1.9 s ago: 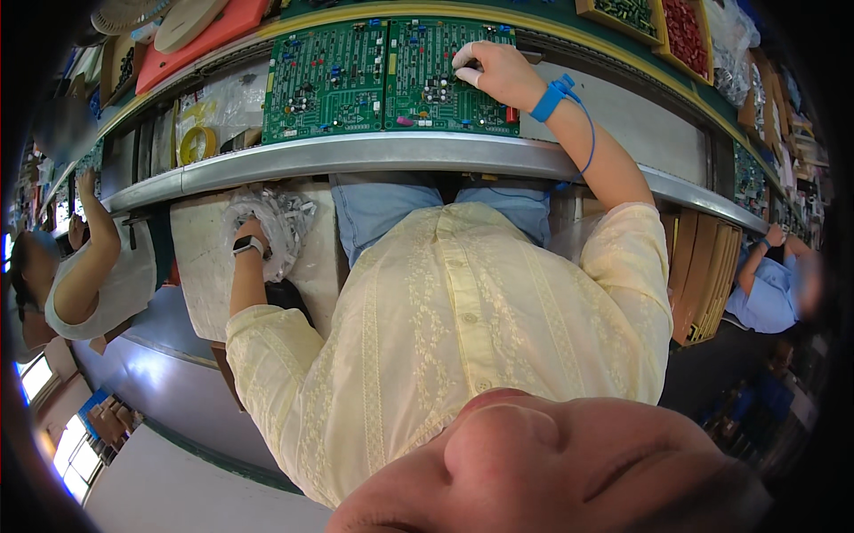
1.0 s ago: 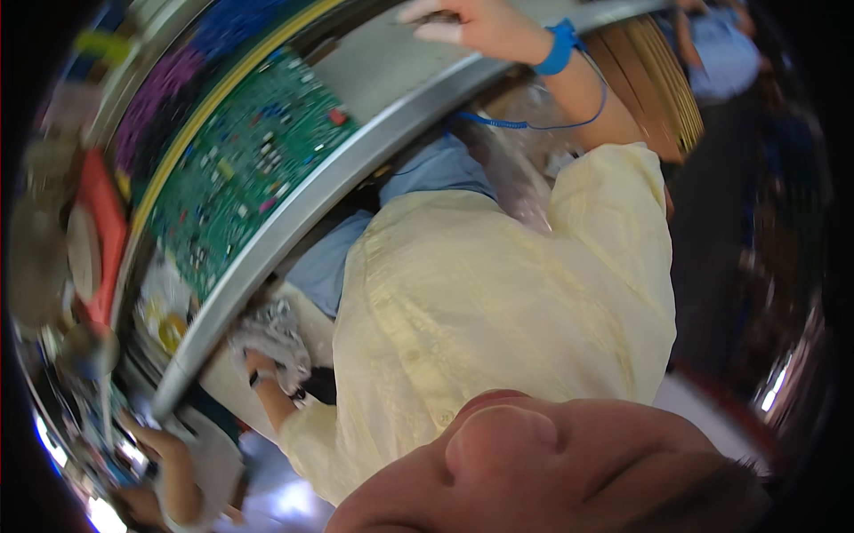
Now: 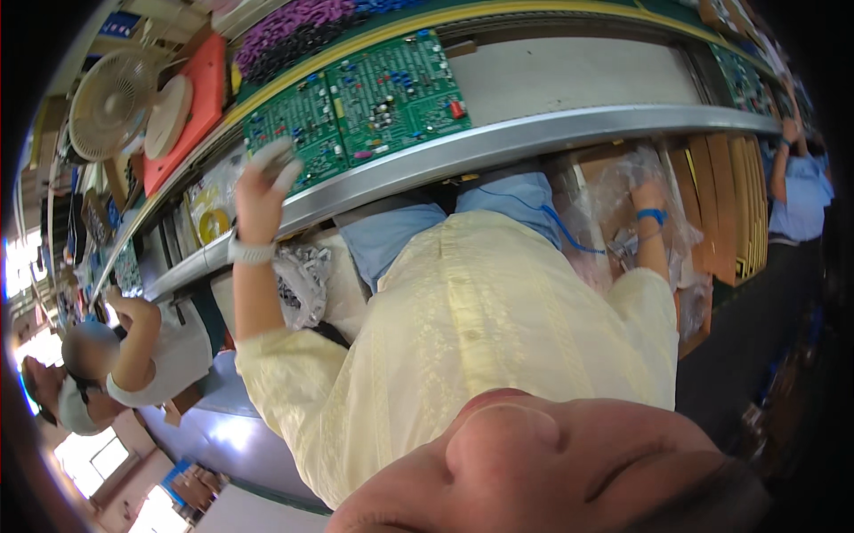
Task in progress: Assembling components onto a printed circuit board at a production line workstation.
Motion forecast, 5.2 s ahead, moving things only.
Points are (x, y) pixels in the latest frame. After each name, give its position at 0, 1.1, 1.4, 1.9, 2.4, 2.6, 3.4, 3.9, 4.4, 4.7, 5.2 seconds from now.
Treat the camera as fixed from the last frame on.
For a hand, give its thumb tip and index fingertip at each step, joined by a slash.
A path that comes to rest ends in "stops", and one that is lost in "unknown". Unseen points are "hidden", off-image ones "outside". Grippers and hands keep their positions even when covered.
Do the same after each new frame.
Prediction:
gray finned heat sink: hidden (485, 88) (412, 121) (404, 142) (404, 143) (404, 143) (401, 144) (426, 93) (419, 94) stops
small gray metal component: (278, 163) (344, 154) (344, 157) (345, 153) (347, 153) (347, 151) hidden hidden hidden hidden hidden
left hand: (293, 171)/(284, 148) (348, 159)/(352, 144) (346, 162)/(347, 147) (351, 156)/(352, 142) stops
right hand: (633, 180)/(643, 168) (498, 99)/(478, 78) (438, 130)/(416, 110) (422, 148)/(410, 131) (422, 149)/(411, 133) (422, 149)/(410, 134) (424, 152)/(410, 134) (442, 94)/(427, 79) (429, 105)/(416, 91) (428, 108)/(416, 93) (425, 112)/(413, 98)

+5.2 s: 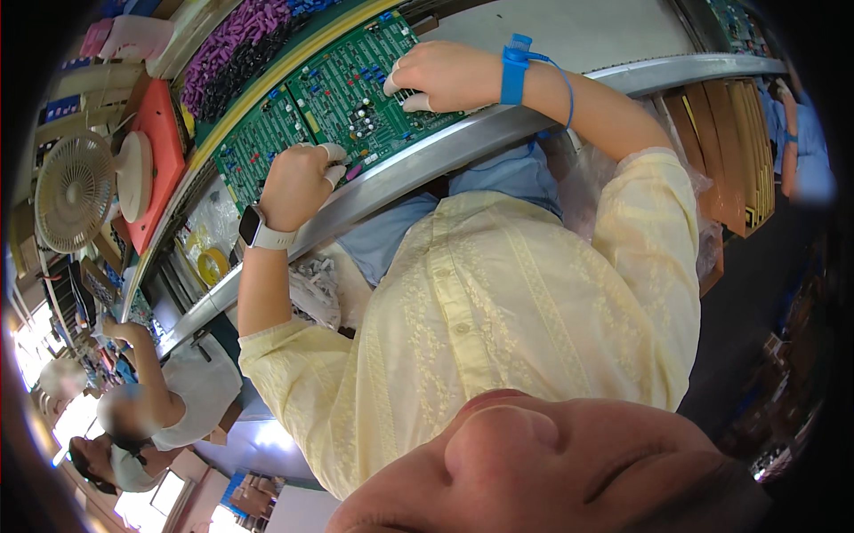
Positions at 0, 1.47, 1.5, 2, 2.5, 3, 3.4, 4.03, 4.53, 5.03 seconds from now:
gray finned heat sink: (402, 96) (419, 83) stops
left hand: (340, 168)/(341, 157) (297, 56)/(293, 45) (306, 40)/(303, 31) (329, 8)/outside (280, 73)/(280, 61) (315, 106)/(321, 97) (321, 105)/(325, 94) (322, 106)/(326, 93) (226, 48)/(227, 39) (222, 47)/(218, 41)
right hand: (410, 105)/(394, 91) (340, 12)/(339, 10) (340, 20)/(338, 17) (336, 98)/(326, 96) (336, 99)/(325, 97) outside outside outside (324, 75)/(313, 74) (331, 94)/(321, 96)

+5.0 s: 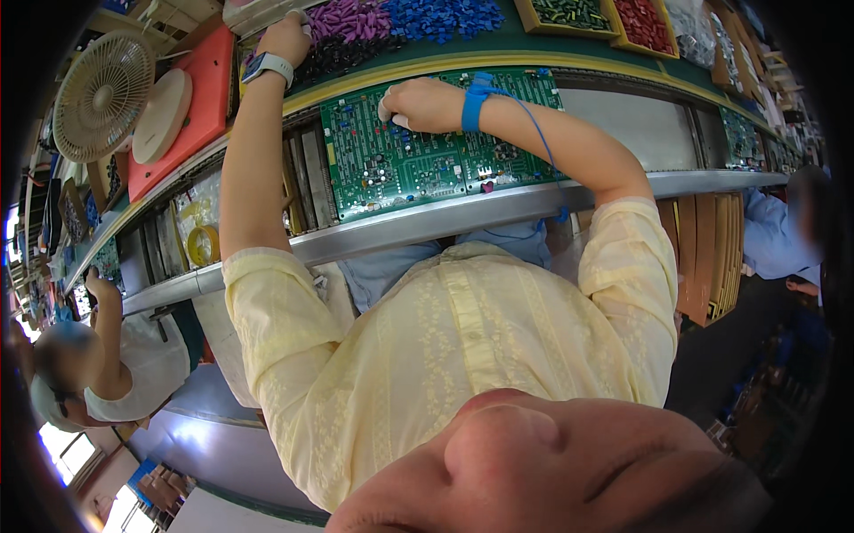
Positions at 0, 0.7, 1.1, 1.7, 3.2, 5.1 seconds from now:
purple capacitor: hidden (324, 88) (331, 199) (355, 203) (364, 205) (381, 210)
left hand: (306, 26)/(303, 19) (315, 95)/(313, 78) (326, 205)/(325, 190) (351, 206)/(352, 196) (360, 212)/(363, 199) (361, 152)/(360, 139)
right hand: (397, 120)/(386, 118) (413, 92)/(392, 80) (612, 17)/(611, 3) (634, 21)/(640, 15) (488, 110)/(488, 79) (407, 137)/(401, 127)

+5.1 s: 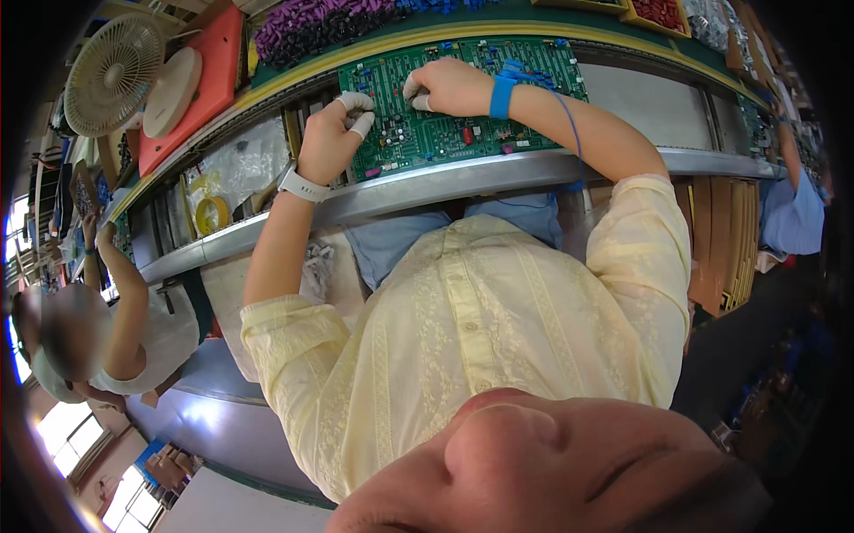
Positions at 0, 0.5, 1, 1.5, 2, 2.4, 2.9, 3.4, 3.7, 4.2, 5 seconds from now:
gray finned heat sink: hidden hidden hidden hidden hidden hidden hidden (667, 225) (615, 171) (483, 114) (476, 118)
left hand: (369, 118)/(368, 106) (387, 128)/(387, 116) (392, 127)/(392, 117) (395, 128)/(395, 118) (388, 116)/(385, 107) (387, 119)/(389, 108) (267, 214)/(258, 204) (288, 279)/(287, 277) (290, 273)/(287, 265) (290, 277)/(286, 266) (282, 284)/(276, 278)
right hand: (416, 104)/(411, 95) (416, 111)/(420, 105) (419, 110)/(422, 103) (415, 116)/(415, 102) (673, 222)/(667, 219) (642, 230)/(644, 226) (599, 307)/(614, 295) (664, 234)/(659, 220) (620, 183)/(612, 157) (485, 120)/(470, 98) (478, 124)/(460, 103)

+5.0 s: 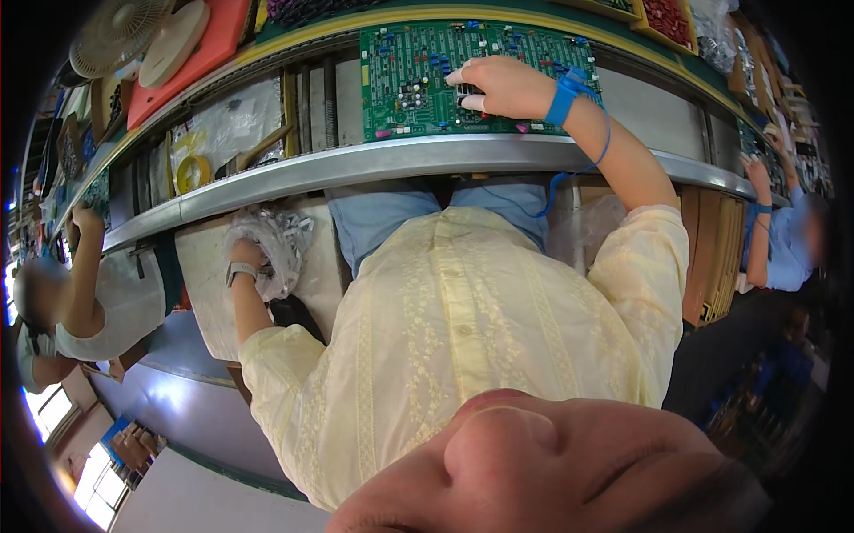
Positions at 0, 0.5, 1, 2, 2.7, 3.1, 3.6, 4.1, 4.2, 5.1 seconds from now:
green circuit board panel: (495, 76) (495, 76) (495, 76) (495, 76) (511, 74) (534, 77) (661, 101) (698, 120) (704, 124) (722, 127)
small gray metal component: hidden (275, 169) (369, 117) (377, 123) hidden hidden hidden hidden hidden hidden
left hand: (254, 253)/(249, 247) (260, 156)/(267, 140) (373, 122)/(380, 108) (374, 127)/(382, 116) (360, 53)/(356, 33) (332, 40)/(326, 30) (333, 50)/(334, 41) (327, 57)/(327, 47) (330, 56)/(330, 48) (421, 72)/(416, 66)
right hand: (468, 101)/(453, 80) (472, 99)/(464, 71) (470, 139)/(471, 123) (470, 141)/(469, 126) (375, 185)/(359, 144) (431, 161)/(427, 122) (561, 134)/(569, 117) (645, 125)/(652, 122) (653, 125)/(660, 126) (489, 96)/(480, 81)

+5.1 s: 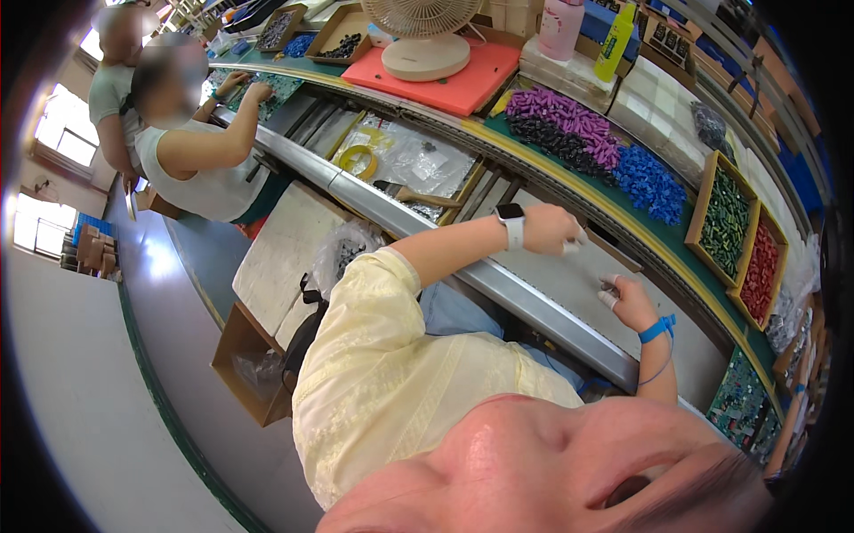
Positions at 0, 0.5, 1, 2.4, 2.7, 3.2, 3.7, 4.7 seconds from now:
left hand: (575, 247)/(574, 239) (572, 280)/(574, 270) (567, 281)/(575, 269) (567, 282)/(574, 269) (567, 281)/(575, 269) (558, 283)/(558, 269) (564, 282)/(566, 268) (564, 283)/(572, 270)
right hand: (602, 295)/(603, 279) (602, 304)/(602, 287) (602, 304)/(606, 290) (600, 308)/(607, 297) (600, 307)/(607, 297) (594, 309)/(601, 298) (602, 307)/(604, 290) (607, 303)/(610, 287)

